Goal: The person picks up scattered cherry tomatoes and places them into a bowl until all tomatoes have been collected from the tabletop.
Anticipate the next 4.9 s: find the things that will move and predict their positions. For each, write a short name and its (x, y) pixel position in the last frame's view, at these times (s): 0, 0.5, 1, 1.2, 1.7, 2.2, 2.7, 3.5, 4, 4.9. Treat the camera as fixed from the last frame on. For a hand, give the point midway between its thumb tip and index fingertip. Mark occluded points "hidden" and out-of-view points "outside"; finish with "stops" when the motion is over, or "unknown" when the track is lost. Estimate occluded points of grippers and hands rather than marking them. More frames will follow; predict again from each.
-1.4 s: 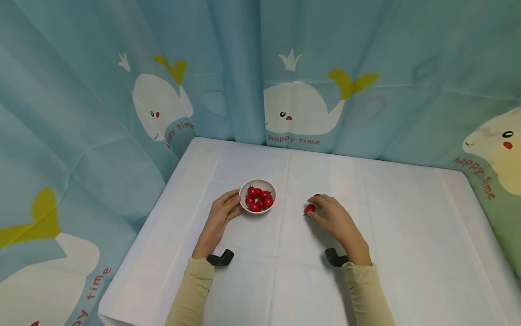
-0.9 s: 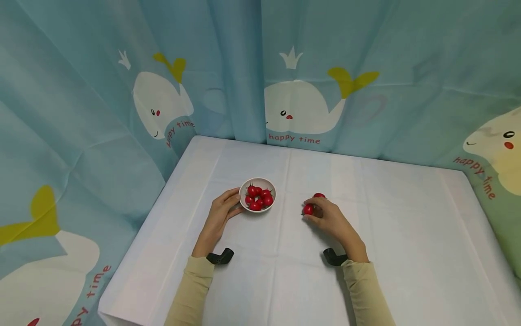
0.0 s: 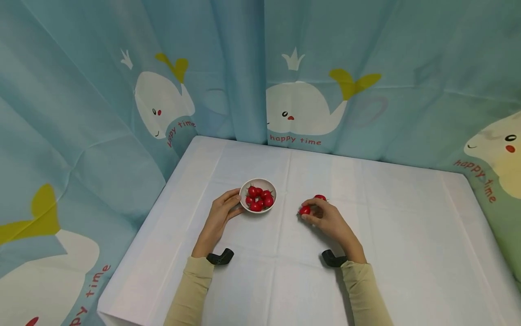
red cherry tomato: (305, 211) (293, 204) (283, 194) (278, 192) (265, 190) (260, 195) stops
right hand: (302, 213) (291, 205) (280, 196) (275, 194) (262, 192) (256, 198) (256, 197) (272, 192) (301, 192) (323, 198)

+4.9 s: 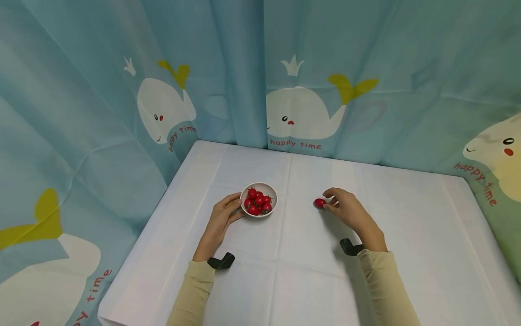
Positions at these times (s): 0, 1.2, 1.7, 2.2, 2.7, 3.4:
red cherry tomato: (320, 203) (309, 199) (295, 194) (280, 194) (272, 191) (265, 192)
right hand: (324, 201) (308, 201) (294, 197) (278, 196) (269, 194) (263, 194)

